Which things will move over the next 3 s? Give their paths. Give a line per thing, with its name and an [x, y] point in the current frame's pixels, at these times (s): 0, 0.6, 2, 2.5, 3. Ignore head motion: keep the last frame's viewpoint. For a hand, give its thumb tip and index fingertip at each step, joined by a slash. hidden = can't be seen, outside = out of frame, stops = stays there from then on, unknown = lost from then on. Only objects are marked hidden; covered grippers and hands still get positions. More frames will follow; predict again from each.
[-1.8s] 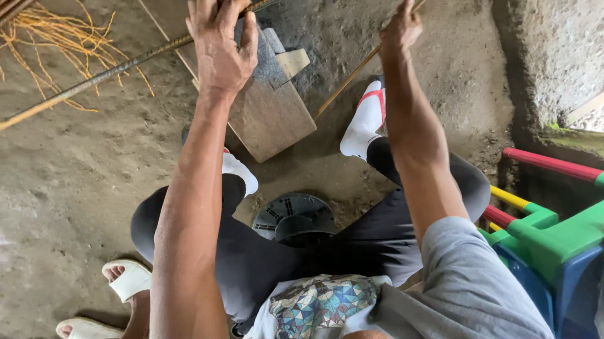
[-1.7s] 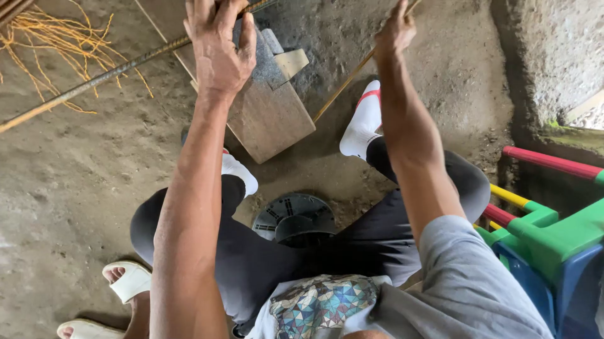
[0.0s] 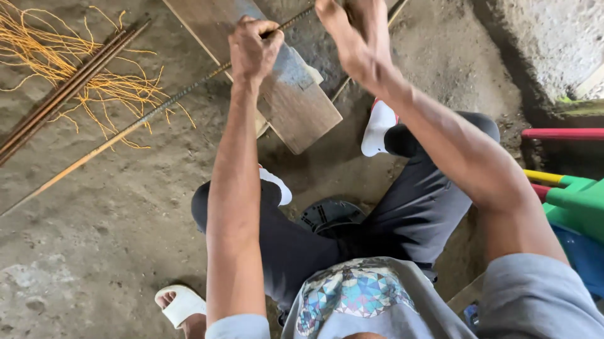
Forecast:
left hand: [276, 34]/[279, 29] [269, 36]/[271, 43] unknown
right hand: [343, 16]/[333, 18] [332, 110]/[343, 127] [330, 111]/[333, 128] [329, 104]/[332, 125] [335, 104]/[333, 123]

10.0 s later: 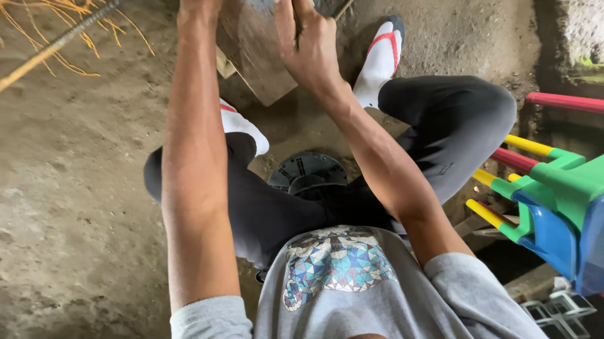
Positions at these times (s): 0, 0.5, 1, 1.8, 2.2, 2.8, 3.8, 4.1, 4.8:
metal hacksaw: hidden outside [293, 4] [280, 8] outside outside outside outside outside
right hand: [282, 6]/[279, 4] [292, 27]/[300, 53] [308, 47]/[319, 71] [297, 62]/[297, 71] [294, 59]/[299, 58] [293, 47]/[297, 72] [286, 13]/[285, 28] [285, 14]/[289, 38] [288, 24]/[289, 40]

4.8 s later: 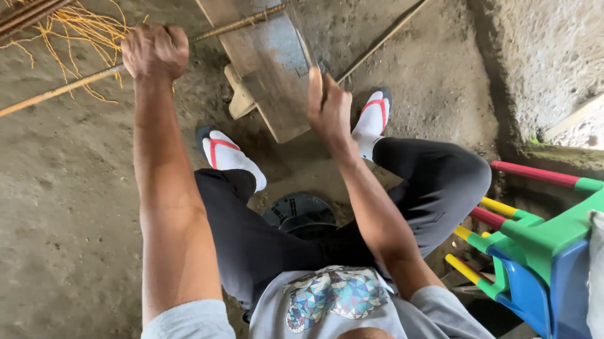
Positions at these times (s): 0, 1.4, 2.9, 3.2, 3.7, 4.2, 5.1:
metal hacksaw: [300, 34] [297, 28] [300, 23] [306, 31] [301, 26] [302, 23] [292, 16]
left hand: [171, 25]/[160, 38] [178, 17]/[170, 39] [181, 11]/[177, 41] [190, 20]/[181, 42] [297, 179]/[289, 184] [319, 235]/[299, 223] [215, 63]/[214, 89]
right hand: [313, 75]/[310, 88] [316, 74]/[319, 96] [318, 82]/[322, 97] [325, 86]/[322, 95] [325, 81]/[319, 108] [329, 78]/[322, 106] [324, 86]/[321, 66]

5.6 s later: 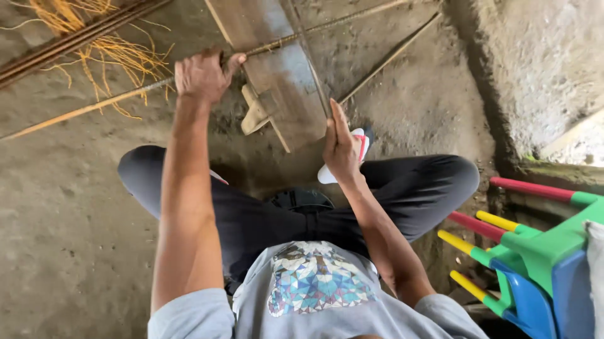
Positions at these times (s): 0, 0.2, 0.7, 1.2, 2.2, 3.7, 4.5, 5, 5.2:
metal hacksaw: [305, 49] [310, 55] [307, 51] [302, 48] [307, 54] [312, 70] [330, 67] [312, 72] [313, 73]
left hand: [241, 56]/[221, 61] [246, 55]/[222, 71] [218, 44]/[209, 67] [215, 47]/[215, 74] [214, 47]/[213, 71] [219, 48]/[212, 72] [211, 53]/[202, 69] [221, 51]/[209, 67] [219, 49]/[208, 77]
right hand: [330, 125]/[334, 104] [331, 118]/[336, 96] [330, 121]/[333, 101] [325, 113]/[328, 93] [326, 110]/[330, 88] [327, 130]/[331, 111] [340, 112]/[348, 90] [328, 119]/[329, 100] [327, 119]/[329, 100]

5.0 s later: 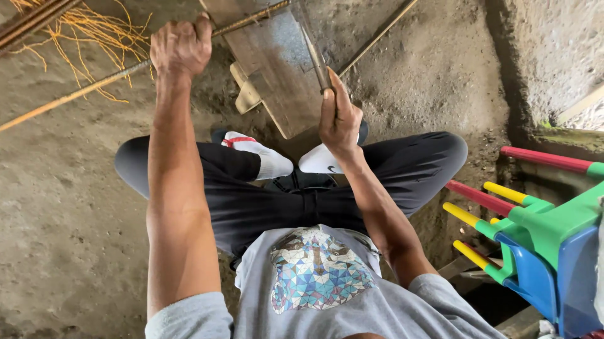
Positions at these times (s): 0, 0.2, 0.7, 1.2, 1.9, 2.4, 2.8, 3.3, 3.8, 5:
left hand: [204, 17]/[193, 37] [201, 14]/[193, 49] [204, 16]/[193, 37] [208, 13]/[195, 43] [207, 14]/[197, 43] [203, 13]/[198, 47] [206, 18]/[199, 45] [201, 16]/[201, 51] [200, 12]/[204, 45] [199, 15]/[200, 42]
right hand: [329, 95]/[330, 72] [328, 95]/[330, 72] [328, 96]/[330, 74] [334, 112]/[338, 91] [336, 122]/[340, 101] [327, 89]/[329, 67] [323, 81]/[326, 59] [339, 124]/[344, 104] [342, 125]/[348, 106] [337, 123]/[345, 103]

